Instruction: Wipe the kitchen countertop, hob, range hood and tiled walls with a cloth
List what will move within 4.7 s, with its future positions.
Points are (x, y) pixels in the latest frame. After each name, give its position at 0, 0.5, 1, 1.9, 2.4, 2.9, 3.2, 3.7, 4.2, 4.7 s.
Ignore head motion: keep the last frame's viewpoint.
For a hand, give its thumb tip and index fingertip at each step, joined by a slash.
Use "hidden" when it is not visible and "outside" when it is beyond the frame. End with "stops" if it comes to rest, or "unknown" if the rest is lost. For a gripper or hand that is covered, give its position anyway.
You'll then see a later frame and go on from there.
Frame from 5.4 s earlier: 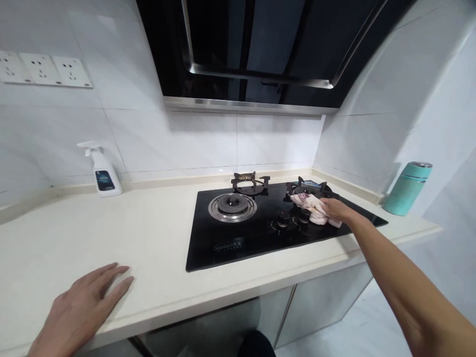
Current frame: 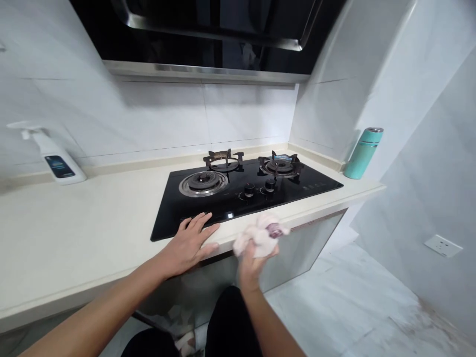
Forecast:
pale pink cloth with purple patch: (260, 236) (266, 232) (170, 267) (212, 258) (28, 335) outside (185, 281) (136, 297) outside (21, 219)
left hand: (215, 243)/(219, 226) (169, 267)/(181, 245) (174, 311)/(172, 261) (234, 259)/(234, 239) (55, 331)/(44, 297) outside (204, 269)/(197, 251) (155, 295)/(148, 265) outside outside
right hand: (255, 244)/(275, 239) (262, 247)/(266, 234) (161, 279)/(146, 260) (233, 221)/(234, 213) unknown

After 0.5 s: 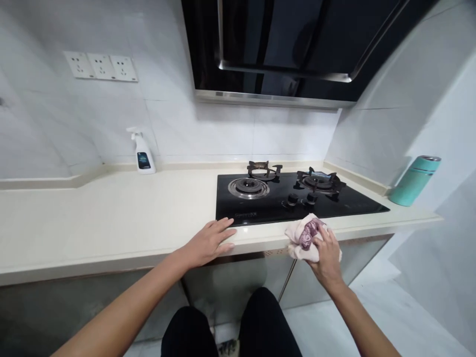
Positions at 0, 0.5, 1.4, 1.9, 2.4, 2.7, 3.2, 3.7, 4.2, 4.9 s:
pale pink cloth with purple patch: (309, 238) (231, 248) (260, 250) (134, 273) (103, 275) (236, 265) (202, 267) (111, 290) (151, 190) (162, 227)
left hand: (234, 247)/(239, 232) (240, 280)/(241, 241) (280, 255)/(281, 237) (147, 276)/(143, 249) (117, 281)/(111, 254) (252, 258)/(247, 242) (215, 269)/(210, 244) (127, 263)/(120, 256) (135, 160)/(129, 163) (173, 219)/(163, 202)
right hand: (303, 251)/(309, 240) (217, 258)/(208, 240) (278, 222)/(276, 216) unknown

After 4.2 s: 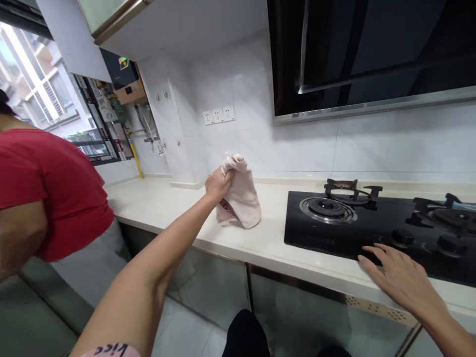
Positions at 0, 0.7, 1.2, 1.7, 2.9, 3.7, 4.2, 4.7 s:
pale pink cloth with purple patch: (238, 194) (241, 225) (207, 227) (242, 248) (207, 237) (341, 266) (353, 272) outside
left hand: (232, 172)/(227, 174) (249, 220)/(243, 204) (220, 230)/(215, 220) (250, 260)/(248, 244) (212, 250)/(211, 232) (375, 305)/(372, 275) (275, 231)/(274, 227) (265, 232)/(261, 230)

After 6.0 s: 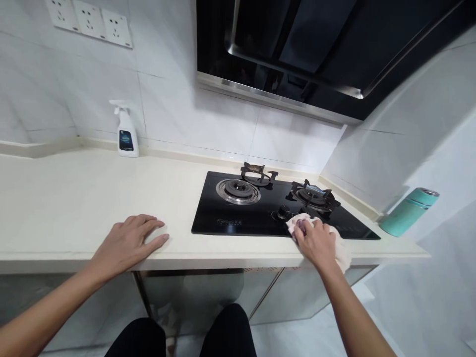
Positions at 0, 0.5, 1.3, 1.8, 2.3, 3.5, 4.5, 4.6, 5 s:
pale pink cloth with purple patch: (316, 237) (261, 197) (200, 228) (277, 231) (219, 218) (224, 210) (240, 183) (241, 181) (228, 183)
left hand: (165, 236)/(162, 227) (161, 236)/(163, 230) (161, 236)/(163, 229) (159, 237)/(162, 232) (161, 242)/(161, 234) (154, 239)/(157, 232) (157, 237)/(159, 226) (157, 237)/(158, 226) (153, 236)/(156, 228)
right hand: (297, 228)/(302, 227) (252, 194)/(254, 190) (178, 230)/(186, 223) (279, 235)/(280, 229) (212, 218)/(212, 212) (221, 208)/(222, 208) unknown

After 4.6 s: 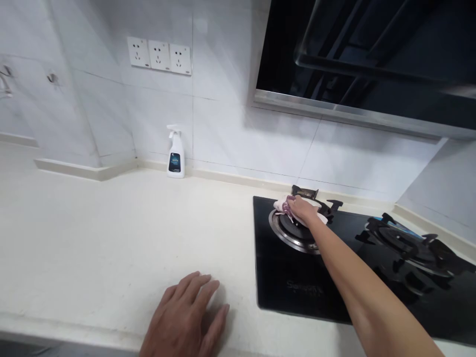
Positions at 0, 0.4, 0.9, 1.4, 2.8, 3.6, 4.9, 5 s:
pale pink cloth with purple patch: (296, 209) (283, 212) (289, 211) (311, 213) (295, 253) (329, 270) (274, 288) (277, 287)
left hand: (219, 305)/(220, 287) (217, 304)/(218, 290) (214, 305)/(216, 293) (214, 305)/(216, 296) (216, 301)/(216, 292) (217, 300)/(216, 288) (259, 302)/(257, 270) (282, 306)/(277, 268)
right hand: (287, 201)/(291, 202) (275, 208)/(277, 207) (286, 205)/(289, 204) (314, 207)/(317, 207) (309, 232)/(300, 233) (317, 260)/(315, 253) (310, 286)/(297, 266) (328, 286)/(316, 267)

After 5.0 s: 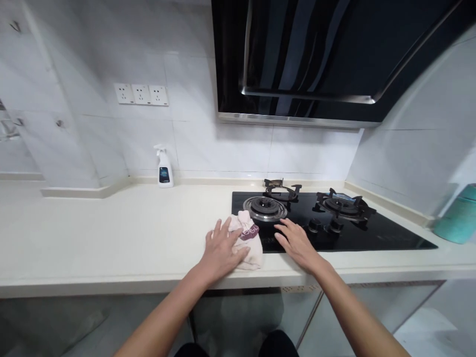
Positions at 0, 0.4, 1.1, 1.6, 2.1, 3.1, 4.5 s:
pale pink cloth with purple patch: (242, 241) (224, 245) (221, 202) (185, 207) (164, 222) (106, 253) (279, 268)
left hand: (245, 250)/(242, 231) (234, 253)/(234, 236) (232, 202)/(227, 197) (195, 205)/(190, 201) (180, 218)/(171, 213) (128, 243)/(118, 246) (295, 295)/(296, 261)
right hand: (277, 237)/(273, 230) (284, 246)/(283, 234) (282, 261)/(282, 239) (284, 260)/(283, 240) (282, 257)/(284, 239) (280, 248)/(282, 233) (292, 240)/(285, 236)

